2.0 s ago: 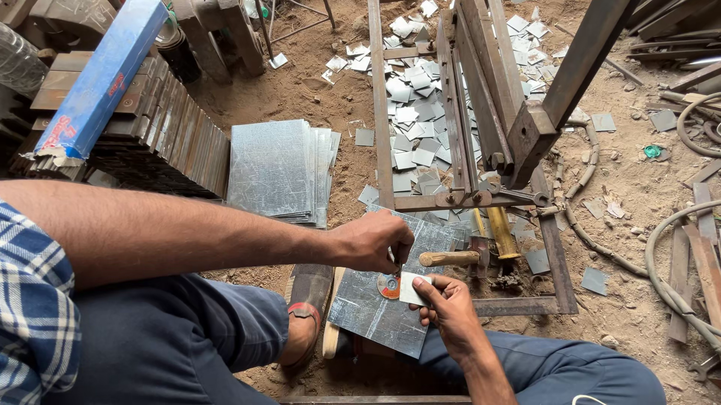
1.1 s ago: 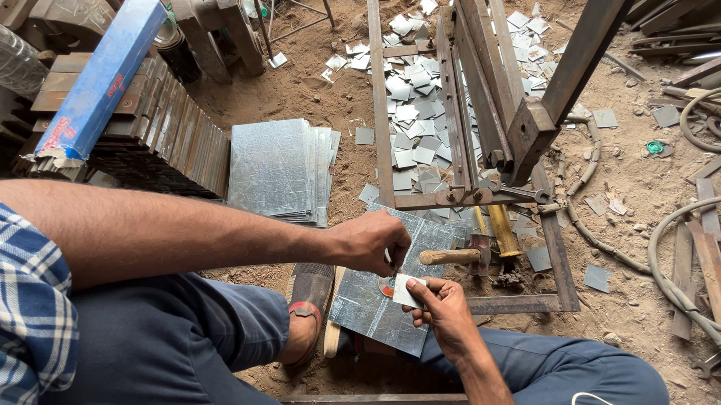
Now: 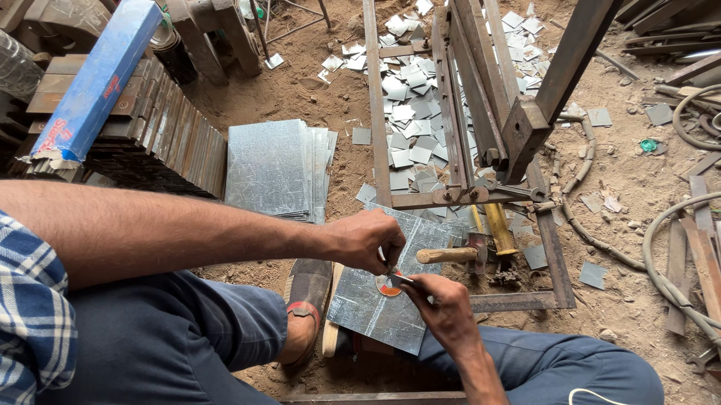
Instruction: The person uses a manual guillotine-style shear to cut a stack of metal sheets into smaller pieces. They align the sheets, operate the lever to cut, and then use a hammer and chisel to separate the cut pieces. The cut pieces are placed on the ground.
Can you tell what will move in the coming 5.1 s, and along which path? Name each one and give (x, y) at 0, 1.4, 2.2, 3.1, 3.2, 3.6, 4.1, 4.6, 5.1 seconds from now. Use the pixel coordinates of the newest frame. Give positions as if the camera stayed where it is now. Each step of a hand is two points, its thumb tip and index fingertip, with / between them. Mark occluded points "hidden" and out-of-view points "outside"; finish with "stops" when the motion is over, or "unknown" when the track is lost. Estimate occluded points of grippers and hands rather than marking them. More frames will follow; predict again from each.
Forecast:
small square metal piece: (410, 286) (406, 293) (398, 293) (405, 295) (403, 294) (399, 296) (409, 294) stops
right hand: (403, 289)/(405, 279) (411, 284)/(410, 293) (407, 289)/(398, 298) (408, 287)/(405, 293) (407, 286)/(402, 292) (404, 288)/(397, 297) (413, 284)/(415, 297) (416, 284)/(425, 304) (414, 284)/(416, 297)

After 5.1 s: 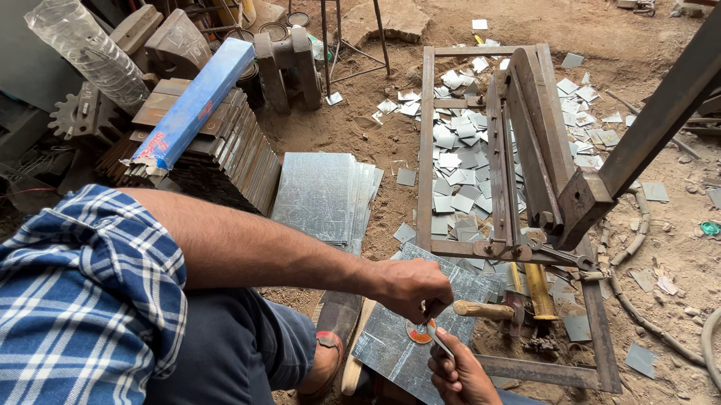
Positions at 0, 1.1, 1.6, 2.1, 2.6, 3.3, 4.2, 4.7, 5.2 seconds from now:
small square metal piece: (439, 341) (443, 342) (435, 345) (434, 341) (439, 330) (445, 321) (450, 315) (444, 329) (443, 331)
left hand: (424, 316)/(425, 314) (421, 315)/(423, 313) (421, 318)/(424, 316) (417, 315)/(423, 314) (420, 314)/(425, 311) (430, 302)/(433, 294) (430, 302)/(433, 295) (427, 307)/(432, 299) (427, 311)/(431, 301)
right hand: (444, 332)/(444, 346) (442, 325)/(446, 353) (441, 327)/(436, 351) (428, 342)/(443, 345) (435, 338)/(438, 324) (439, 321)/(441, 314) (452, 316)/(464, 295) (451, 319)/(454, 302) (449, 320)/(453, 305)

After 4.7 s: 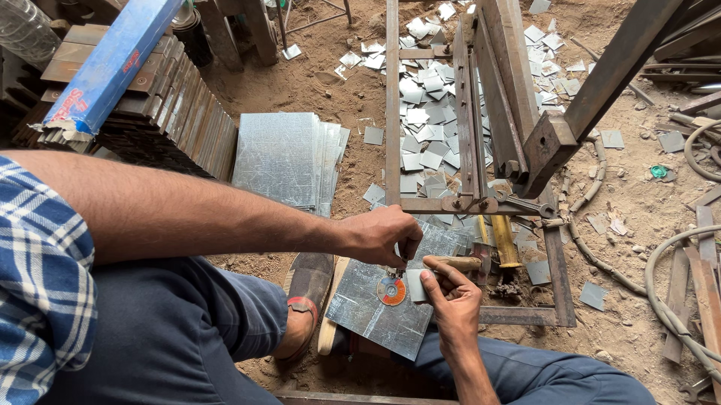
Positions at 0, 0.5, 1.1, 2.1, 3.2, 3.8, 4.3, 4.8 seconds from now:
small square metal piece: (418, 286) (417, 287) (424, 276) (423, 268) (396, 301) stops
metal divider compass: (395, 264) (398, 266) (399, 265) (399, 268) (397, 267) (402, 275) (397, 280) (396, 281)
left hand: (401, 265)/(405, 257) (400, 269)/(404, 260) (399, 268)/(403, 258) (402, 270)/(404, 260) (393, 256)/(394, 253) (405, 288)/(394, 275) (401, 271)/(394, 274) (401, 272)/(394, 274)
right hand: (424, 276)/(427, 259) (423, 277)/(426, 262) (419, 286)/(419, 273) (421, 277)/(452, 246) (405, 281)/(408, 270) (404, 278)/(402, 280) (403, 282)/(400, 284) (403, 285)/(400, 285)

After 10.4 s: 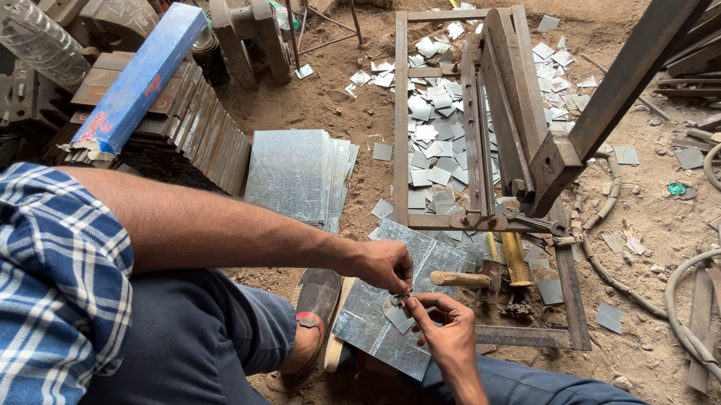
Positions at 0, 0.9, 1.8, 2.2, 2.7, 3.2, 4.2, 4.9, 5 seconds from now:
metal divider compass: (402, 296) (419, 303) (421, 304) (421, 302) (420, 298) (413, 289) (422, 296) (425, 292) (425, 290)
left hand: (404, 291)/(401, 292) (425, 309)/(411, 297) (428, 312)/(410, 303) (429, 311)/(412, 303) (430, 306)/(410, 295) (418, 307)/(411, 290) (424, 305)/(411, 291) (425, 301)/(421, 284) (424, 298)/(421, 282)
right hand: (410, 303)/(409, 300) (422, 302)/(425, 298) (426, 300)/(422, 301) (427, 301)/(429, 297) (429, 296)/(423, 293) (420, 299)/(419, 298) (425, 302)/(421, 303) (435, 296)/(426, 299) (440, 295)/(430, 296)

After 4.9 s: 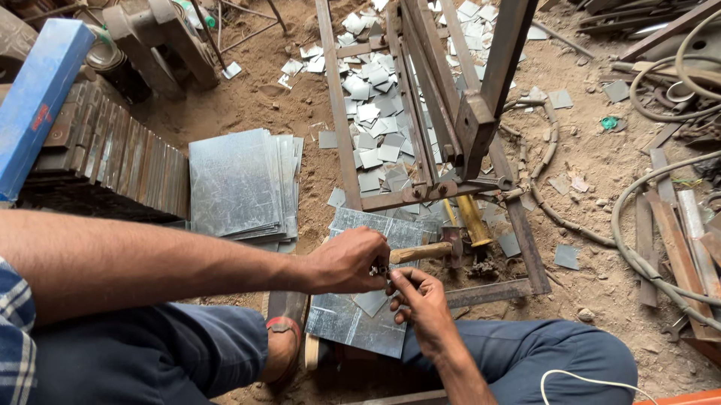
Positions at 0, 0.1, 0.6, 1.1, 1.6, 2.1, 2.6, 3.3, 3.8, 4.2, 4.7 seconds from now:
metal divider compass: (383, 272) (382, 270) (383, 270) (398, 237) (413, 243) (523, 265) hidden hidden hidden hidden hidden
wooden-handled hammer: (429, 250) (429, 250) (429, 250) (429, 250) (429, 250) (429, 250) (429, 250) (447, 242) (493, 230) (496, 246) (502, 272)
left hand: (383, 281)/(376, 265) (381, 278)/(376, 263) (384, 280)/(376, 268) (384, 222)/(391, 217) (372, 218)/(384, 209) (348, 243)/(352, 237) (342, 267)/(348, 262) (342, 261)/(349, 257) (347, 259)/(354, 257) (338, 261)/(345, 258) (324, 288)/(334, 270)
right hand: (393, 273)/(387, 278) (398, 272)/(390, 274) (392, 272)/(389, 276) (426, 266)/(414, 247) (433, 285)/(429, 268) (547, 261)/(537, 257) (404, 273)/(399, 269) (411, 264)/(427, 227) (508, 228)/(520, 227) unknown

